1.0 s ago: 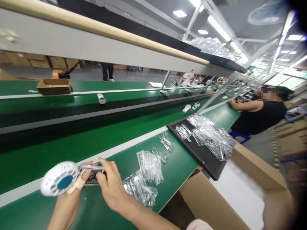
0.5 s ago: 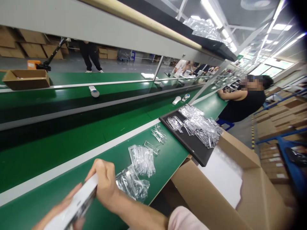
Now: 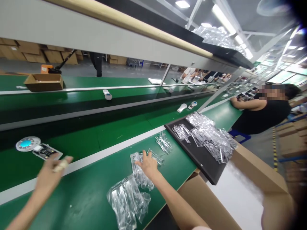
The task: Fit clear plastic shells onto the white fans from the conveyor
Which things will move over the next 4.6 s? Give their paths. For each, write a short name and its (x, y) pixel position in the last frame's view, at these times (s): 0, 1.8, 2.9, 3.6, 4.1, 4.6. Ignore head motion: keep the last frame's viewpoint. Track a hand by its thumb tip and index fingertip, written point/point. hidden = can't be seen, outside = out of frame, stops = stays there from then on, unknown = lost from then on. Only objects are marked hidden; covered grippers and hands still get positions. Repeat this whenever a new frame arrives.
large clear plastic bag: (127, 201) hidden (131, 217) (141, 185) (139, 196) (133, 228)
small clear plastic bag: (142, 170) outside (150, 175) (150, 164) (150, 169) (152, 177)
left hand: (80, 164)/(76, 160) outside (128, 198)/(121, 180) (131, 185)/(134, 181) unknown
right hand: (139, 160)/(144, 151) (82, 178)/(84, 179) (150, 166)/(154, 160) (149, 159)/(147, 160) unknown

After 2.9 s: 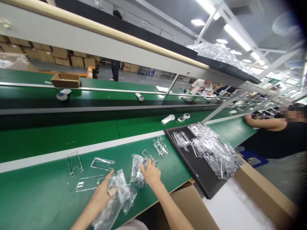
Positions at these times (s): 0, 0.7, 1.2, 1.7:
large clear plastic bag: (114, 201) (129, 177) (123, 180) (109, 186)
small clear plastic bag: (139, 171) (141, 161) (140, 163) (138, 167)
left hand: (115, 187)/(113, 171) (121, 178)/(124, 174) unknown
right hand: (141, 164)/(147, 159) (142, 158)/(140, 159) unknown

